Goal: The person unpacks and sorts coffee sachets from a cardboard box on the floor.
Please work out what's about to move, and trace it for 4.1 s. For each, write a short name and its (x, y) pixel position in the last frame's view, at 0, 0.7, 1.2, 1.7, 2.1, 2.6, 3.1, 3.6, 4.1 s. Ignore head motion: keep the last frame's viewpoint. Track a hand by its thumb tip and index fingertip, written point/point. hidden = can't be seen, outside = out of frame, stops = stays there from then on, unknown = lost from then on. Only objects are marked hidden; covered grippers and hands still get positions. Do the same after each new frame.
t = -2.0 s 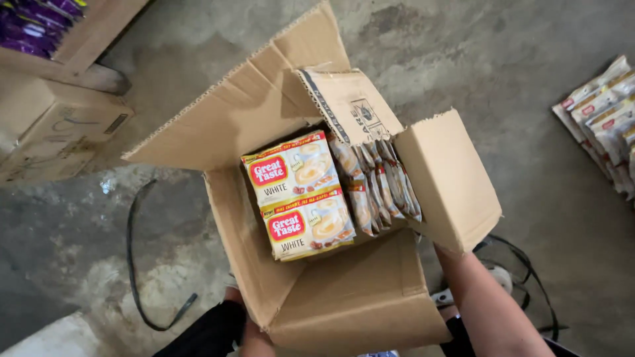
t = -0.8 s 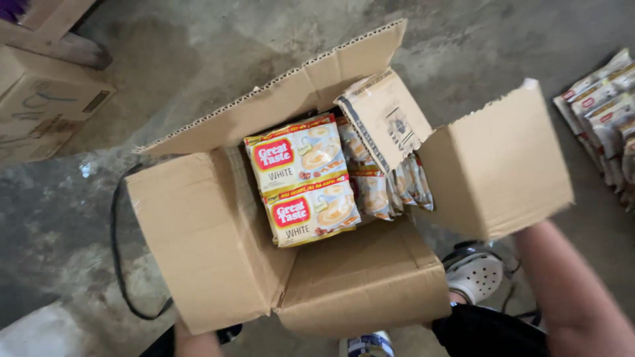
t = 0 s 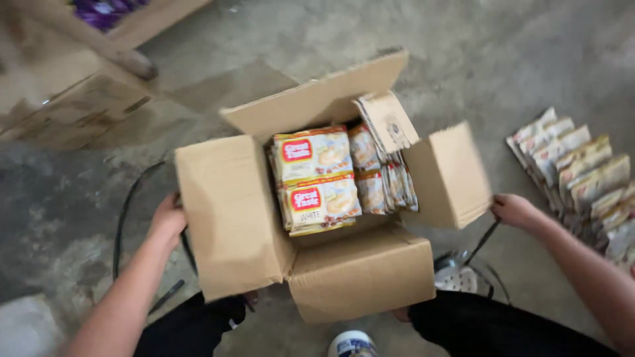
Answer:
open cardboard box: (332, 193) (340, 181) (326, 191) (325, 176) (316, 164) (323, 164) (352, 179) stops
black plastic strap: (483, 240) (466, 219) (468, 224) (469, 221) (441, 174) (451, 152) (461, 121) (467, 128) (458, 132)
left hand: (197, 206)/(190, 189) (205, 193)/(209, 198) (263, 189)/(234, 172) (427, 220)/(456, 198) (426, 210)/(433, 210) (429, 232)/(441, 231) (381, 256)/(393, 246) (244, 249)/(245, 258) (185, 216)/(190, 219)
right hand: (491, 202)/(488, 201) (481, 130)/(485, 131) (471, 153)/(466, 152) (468, 153)/(462, 152) (460, 164)/(451, 165) (447, 99)/(438, 103) (476, 124)/(485, 131) (489, 133)/(492, 138) (479, 132)/(471, 140)

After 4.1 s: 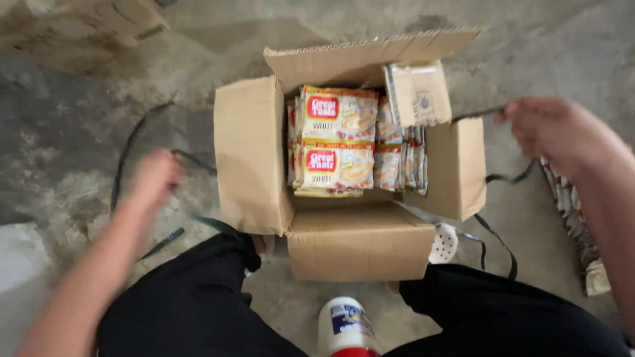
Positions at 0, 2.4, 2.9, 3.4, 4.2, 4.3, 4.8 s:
black plastic strap: (481, 113) outside stops
strip of Great Taste coffee sachets: (619, 236) (619, 236) outside outside (574, 251) (546, 245) (538, 278)
right hand: (510, 110)/(498, 119) (582, 232)/(603, 215) (632, 227)/outside outside outside outside outside

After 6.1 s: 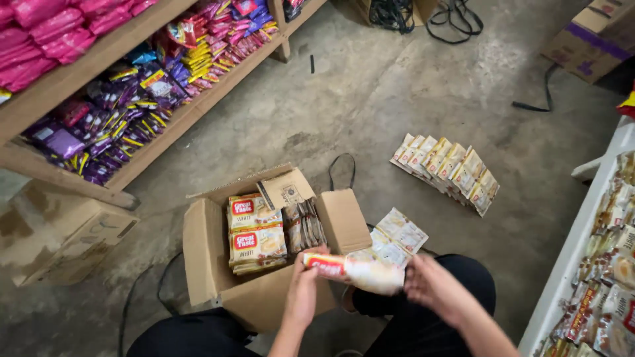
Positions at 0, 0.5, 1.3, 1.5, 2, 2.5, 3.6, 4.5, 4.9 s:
strip of Great Taste coffee sachets: (362, 268) (338, 299) (382, 267) (387, 264) (399, 271) (390, 273) (377, 261) (362, 319) (386, 299)
left hand: (319, 269)/(320, 246) (282, 280)/(285, 286) (313, 286)/(325, 265) (346, 296)/(339, 251) (365, 301)/(355, 253) (362, 294)/(357, 253) (359, 276)/(318, 248) (329, 269)/(359, 284) (343, 264)/(369, 265)
right hand: (416, 255)/(407, 260) (379, 292)/(342, 298) (411, 274)/(409, 251) (408, 287)/(413, 257) (422, 318)/(423, 273) (418, 281)/(416, 263) (421, 291)/(426, 225) outside/(367, 349) (415, 350)/(400, 336)

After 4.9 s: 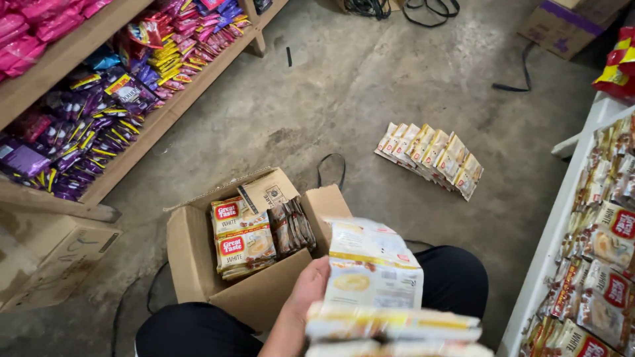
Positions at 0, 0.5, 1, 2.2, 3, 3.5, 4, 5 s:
strip of Great Taste coffee sachets: (377, 293) (386, 285) (380, 285) (329, 305) (235, 257) (223, 241) (227, 246) (187, 234)
left hand: (331, 262)/(358, 260) (348, 312)/(357, 262) (336, 329)/(341, 270) (317, 332)/(293, 288) (179, 225)/(159, 215) (184, 237)/(158, 222) (187, 236)/(158, 219) (208, 250)/(195, 229)
right hand: (408, 341)/(393, 327) (420, 264)/(419, 253) (429, 267)/(398, 265) (366, 327)/(367, 261) (249, 241)/(255, 221) (259, 211)/(277, 207) (256, 218)/(257, 223) (254, 188)/(248, 163)

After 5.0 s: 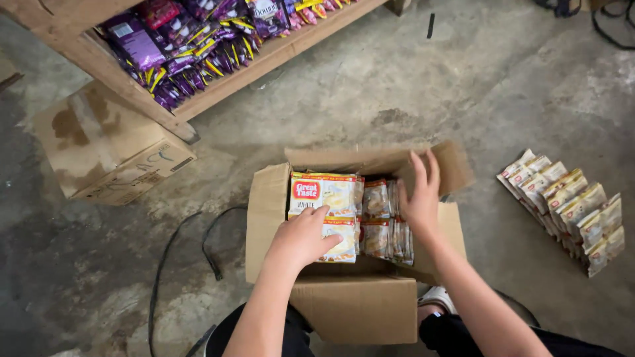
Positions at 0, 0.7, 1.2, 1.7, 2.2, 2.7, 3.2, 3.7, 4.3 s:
strip of Great Taste coffee sachets: (325, 213) (326, 210) (328, 213) (319, 212) (326, 213) (327, 212) (322, 212) (299, 209) (299, 209)
bunch of brownish coffee sachets: (385, 220) (385, 220) (381, 221) (371, 217) (382, 213) (381, 212) (381, 214) (360, 210) (360, 210)
left hand: (338, 239)/(323, 206) (336, 244)/(330, 207) (336, 244)/(328, 206) (338, 244)/(331, 204) (338, 239)/(330, 202) (330, 235)/(320, 198) (330, 232)/(323, 194) (455, 272)/(467, 245) outside
right hand: (399, 182)/(412, 152) (395, 175)/(405, 150) (372, 220)/(401, 210) (357, 235)/(383, 205) (382, 223)/(401, 199) (369, 231)/(401, 201) (389, 229)/(408, 187) (586, 269)/(580, 241) (566, 245)/(583, 222)

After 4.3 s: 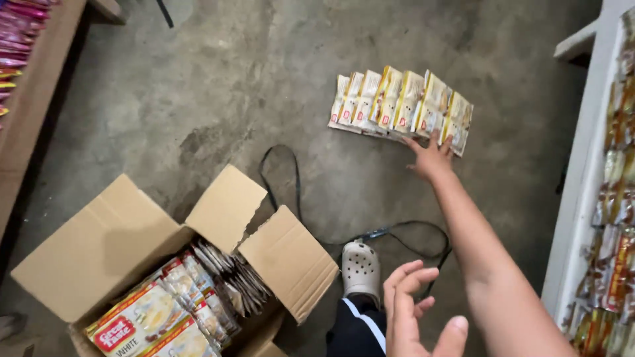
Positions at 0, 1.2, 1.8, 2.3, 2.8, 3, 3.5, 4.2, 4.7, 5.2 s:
strip of Great Taste coffee sachets: (453, 121) (497, 103) (315, 327) outside outside (324, 316) (304, 306) (268, 219) (421, 225) (340, 276)
left hand: (456, 318)/(428, 271) (453, 315)/(365, 251) outside outside outside outside outside unknown
right hand: (406, 167)/(406, 136) (596, 235)/(582, 200) outside outside outside (365, 270)/(344, 279) (435, 295)/(400, 275) (364, 274)/(331, 256) (576, 275)/(524, 218) outside/(395, 347)

